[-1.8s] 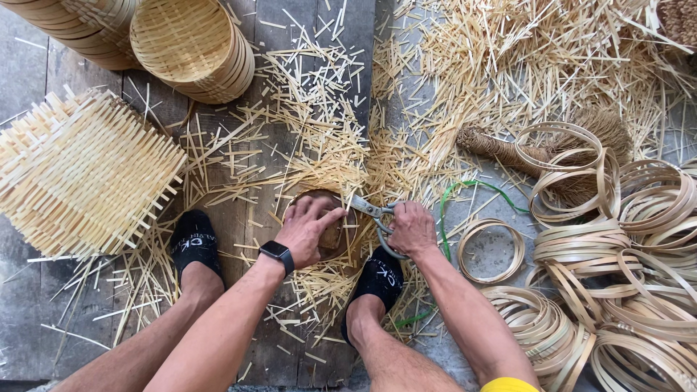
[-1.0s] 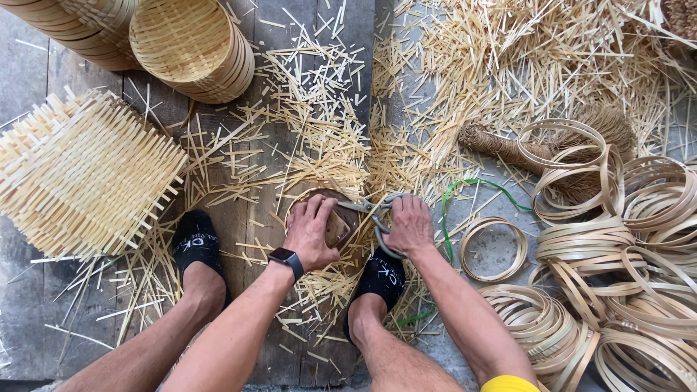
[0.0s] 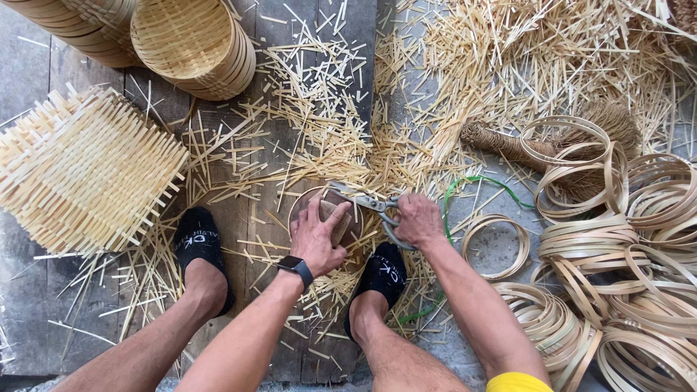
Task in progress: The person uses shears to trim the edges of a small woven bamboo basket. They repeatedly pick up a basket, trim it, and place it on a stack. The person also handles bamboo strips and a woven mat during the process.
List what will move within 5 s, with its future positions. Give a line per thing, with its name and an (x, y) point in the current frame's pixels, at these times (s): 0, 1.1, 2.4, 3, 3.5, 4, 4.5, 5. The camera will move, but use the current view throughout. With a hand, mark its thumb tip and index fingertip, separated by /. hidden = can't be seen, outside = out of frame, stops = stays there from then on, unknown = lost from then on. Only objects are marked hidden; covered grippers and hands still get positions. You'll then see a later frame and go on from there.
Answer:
metal shears: (379, 206) (429, 188) stops
round wooden mold with block handle: (326, 220) (338, 225) (331, 214) (356, 211) (372, 223) (373, 240) (368, 241) (367, 241)
small round woven bamboo basket: (326, 220) (337, 221) (330, 216) (348, 201) (310, 205) (300, 191) outside (171, 8)
left hand: (339, 251)/(347, 202) (339, 187)/(331, 183) (308, 232)/(314, 232) (340, 197)/(338, 193) (284, 171)/(290, 194) (316, 223)/(326, 204) (179, 58)/(192, 46) (184, 61)/(196, 42)
right hand: (393, 216)/(404, 210) (362, 213)/(364, 214) (356, 233)/(353, 235) (336, 234)/(371, 206) (386, 237)/(383, 204) (387, 254)/(388, 226) (380, 252)/(384, 224) (380, 249)/(386, 225)

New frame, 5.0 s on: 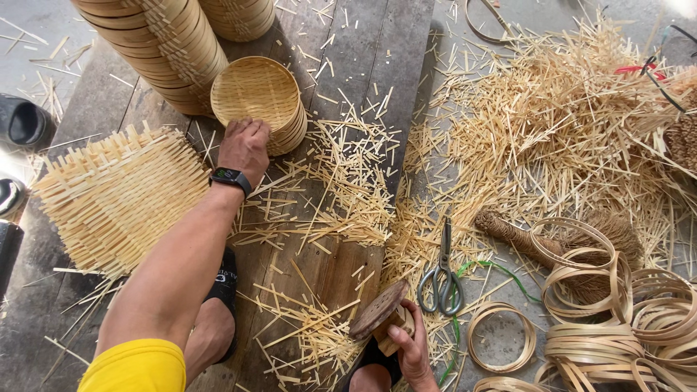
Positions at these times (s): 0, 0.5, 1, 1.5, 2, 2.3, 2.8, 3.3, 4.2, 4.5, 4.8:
round wooden mold with block handle: (382, 315) (340, 272) (339, 269) hidden hidden hidden hidden hidden hidden hidden hidden
square woven bamboo mat: (122, 199) (122, 199) (140, 193) (341, 270) (343, 271) (347, 273) (359, 274) stops
thin bamboo ring: (501, 339) (501, 339) (501, 339) (501, 339) (501, 339) (501, 339) (507, 343) (495, 289) outside (392, 265) (373, 303)
left hand: (255, 134)/(268, 122) (312, 261)/(308, 245) (184, 224)/(181, 201) (344, 345)/(355, 303) (306, 270)/(299, 260) (314, 266)/(290, 244) (288, 249)/(263, 227) (436, 332)/(453, 310) (370, 303)/(365, 361) (314, 263)/(341, 279) (336, 255)/(338, 279)
right hand: (396, 326)/(402, 302) (371, 282)/(359, 287) (371, 297)/(364, 298) (374, 287)/(376, 279) (376, 285)/(380, 277) (455, 305)/(469, 304) (497, 356)/(494, 360) outside/(544, 382) (383, 354)/(388, 351) (489, 306)/(449, 295) (451, 301)/(426, 307)

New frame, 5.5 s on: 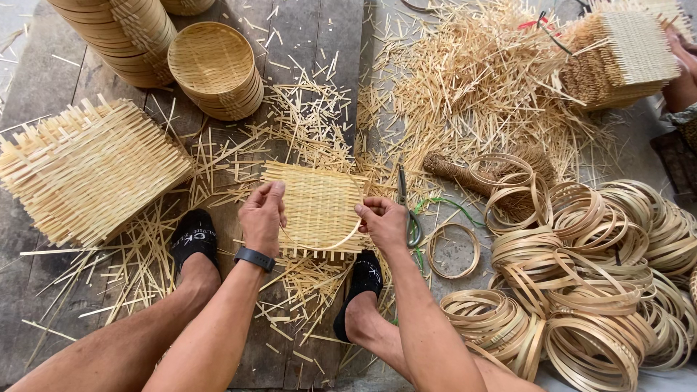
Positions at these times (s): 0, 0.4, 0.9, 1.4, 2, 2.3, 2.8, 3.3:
left hand: (278, 184)/(283, 185) (281, 207)/(282, 204) (284, 206)/(281, 202) (285, 208)/(280, 204) (284, 209)/(281, 206) (317, 183)/(318, 179) (316, 185)/(318, 186) (319, 186)/(316, 185)
right hand: (359, 208)/(362, 204) (348, 217)/(350, 211) (349, 213)/(353, 210) (348, 215)/(352, 210) (344, 212)/(349, 208) (304, 259)/(299, 202) (320, 194)/(330, 173) (353, 164)/(345, 176)

